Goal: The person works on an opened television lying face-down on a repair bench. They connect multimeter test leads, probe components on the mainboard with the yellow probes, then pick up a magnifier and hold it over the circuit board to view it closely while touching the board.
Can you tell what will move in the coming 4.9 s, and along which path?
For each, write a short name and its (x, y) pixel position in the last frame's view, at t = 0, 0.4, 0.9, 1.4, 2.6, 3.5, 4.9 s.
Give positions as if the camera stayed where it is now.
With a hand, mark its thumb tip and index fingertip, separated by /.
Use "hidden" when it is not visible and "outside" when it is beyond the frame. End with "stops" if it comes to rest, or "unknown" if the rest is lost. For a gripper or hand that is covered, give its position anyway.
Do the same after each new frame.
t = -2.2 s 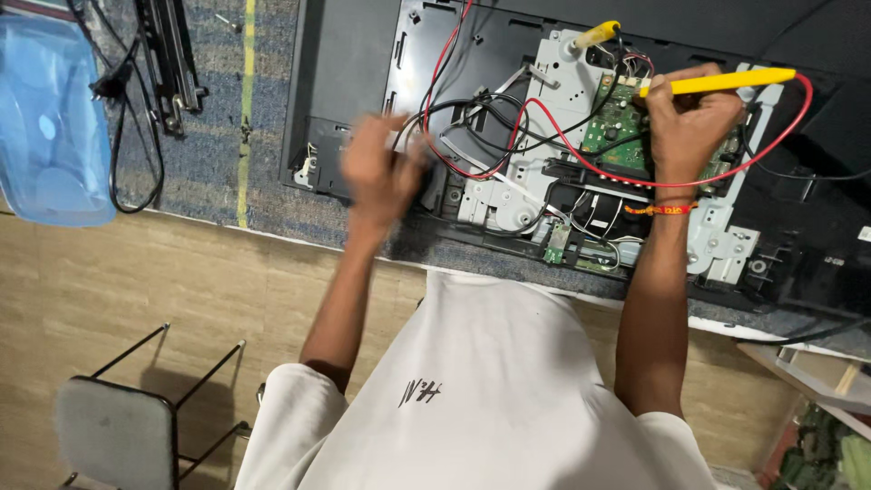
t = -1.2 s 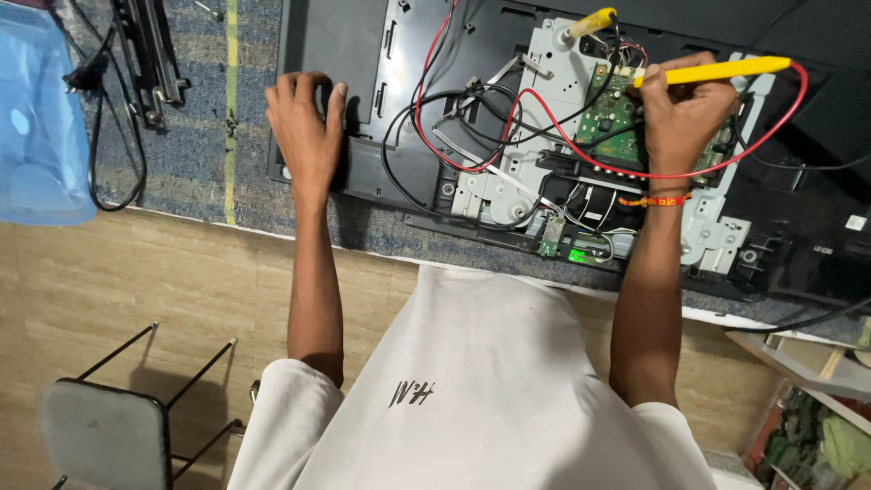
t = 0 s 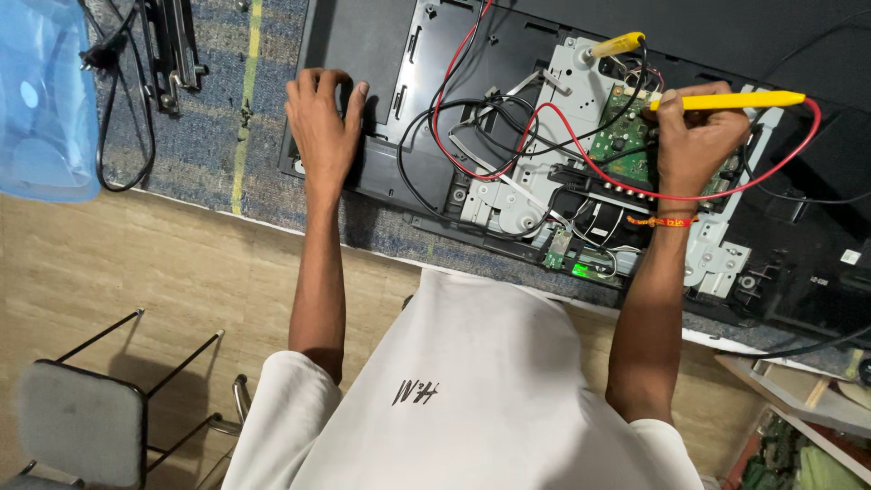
yellow multimeter probe with red lead: (729, 101) (730, 101) (731, 101) (731, 103) (727, 102) (721, 122) (722, 127)
left hand: (366, 86)/(346, 81) (366, 86)/(346, 81) (366, 88)/(346, 83) (366, 87)/(346, 81) (359, 87)/(341, 85) (348, 99)/(332, 92) (357, 100)/(340, 93)
right hand: (671, 87)/(675, 93) (672, 95)/(674, 95) (673, 93)/(675, 97) (670, 94)/(674, 96) (666, 83)/(672, 94) (658, 106)/(668, 118) (661, 117)/(667, 124)

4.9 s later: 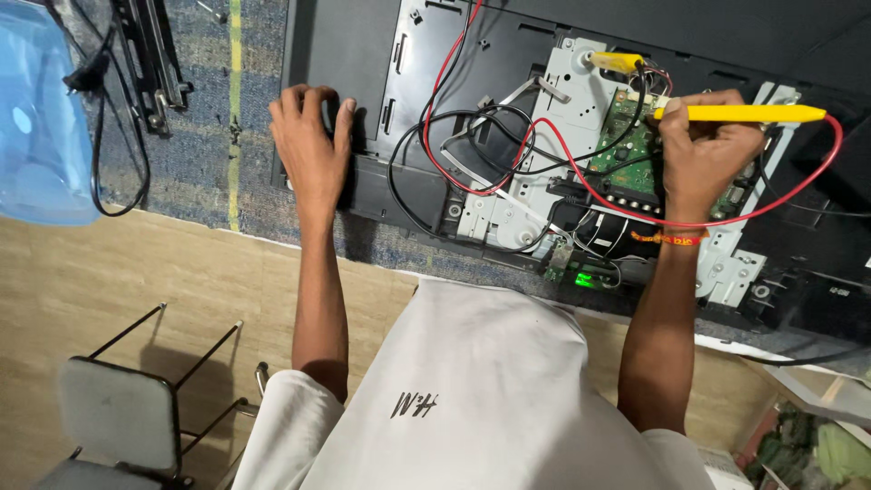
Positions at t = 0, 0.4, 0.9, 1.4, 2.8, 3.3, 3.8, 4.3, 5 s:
yellow multimeter probe with red lead: (742, 113) (735, 107) (729, 100) (727, 95) (735, 89) (751, 81) (753, 83) (748, 86) (744, 84)
left hand: (350, 103)/(332, 95) (350, 98)/(332, 92) (351, 96)/(332, 89) (349, 92)/(330, 88) (351, 88)/(333, 84) (399, 24)/outside (404, 11)/outside (394, 3)/(426, 0) (394, 1)/(405, 9)
right hand: (674, 103)/(681, 111) (671, 101)/(676, 103) (663, 94)/(670, 97) (661, 89)/(667, 94) (669, 84)/(675, 88) (683, 76)/(685, 79) (684, 74)/(686, 82) (680, 72)/(686, 78) (675, 71)/(682, 83)

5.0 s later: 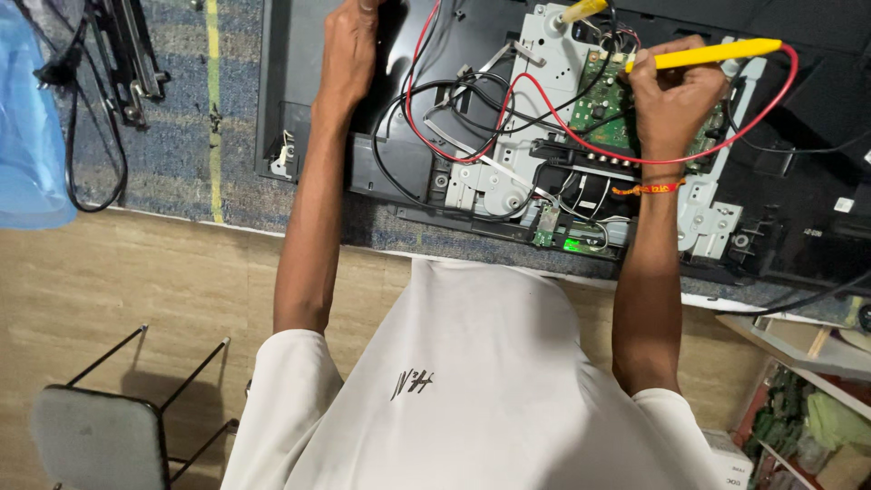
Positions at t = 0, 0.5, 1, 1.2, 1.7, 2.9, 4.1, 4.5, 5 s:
yellow multimeter probe with red lead: (706, 54) (692, 57) (691, 59) (691, 59) (688, 61) (618, 80) (597, 77) (591, 84) (560, 108)
left hand: outside/(380, 0) outside outside outside outside outside outside outside (312, 11)/(332, 7)
right hand: (642, 47)/(649, 58) (630, 52)/(638, 60) (628, 55)/(636, 63) (627, 53)/(635, 62) (625, 57)/(630, 65) (583, 70)/(596, 75) (570, 68)/(583, 70) (566, 75)/(579, 78) (543, 91)/(553, 98)

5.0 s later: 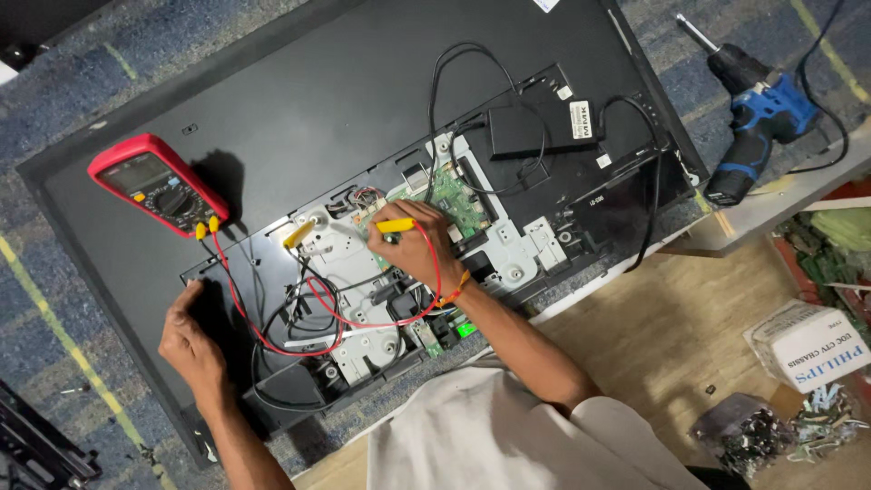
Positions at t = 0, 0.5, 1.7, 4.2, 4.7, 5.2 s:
yellow multimeter probe with red lead: (393, 226) (404, 241) (474, 224) (533, 213) (534, 213) (533, 225)
left hand: (176, 310)/(196, 287) (182, 321)/(202, 299) (191, 312)/(215, 291) unknown
right hand: (372, 226)/(382, 225) (381, 239)/(389, 235) (430, 214)/(436, 205) (500, 207)/(508, 190) (498, 207)/(507, 190) (503, 214)/(507, 202)

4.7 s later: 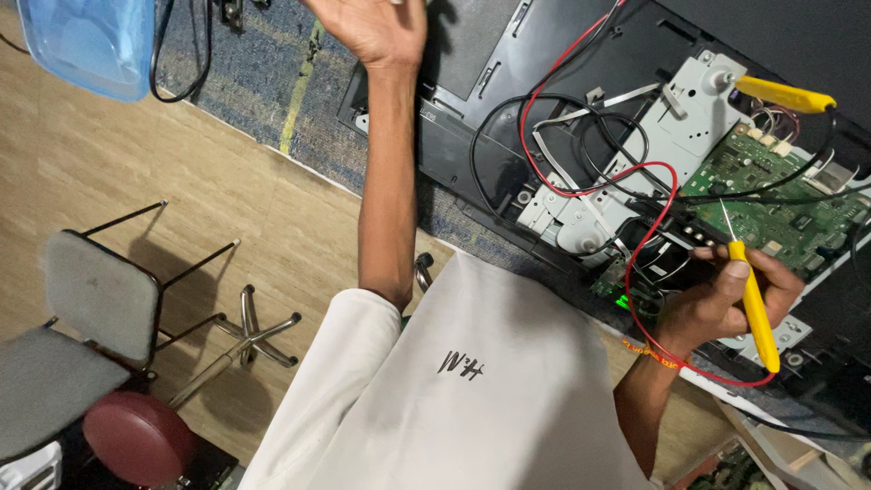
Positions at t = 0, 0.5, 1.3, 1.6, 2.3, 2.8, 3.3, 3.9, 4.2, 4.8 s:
yellow multimeter probe with red lead: (753, 302) (735, 306) (798, 209) (793, 219) (773, 236) (772, 235) (775, 237) (774, 232) (774, 229) (787, 211)
right hand: (744, 262)/(759, 258) (735, 270)/(744, 263) (748, 172)/(744, 177) (737, 180)/(735, 183) (718, 193)/(722, 196) (714, 192)/(718, 193) (716, 196)/(718, 197) (719, 188)/(718, 192) (721, 187)/(713, 194) (732, 178)/(727, 190)

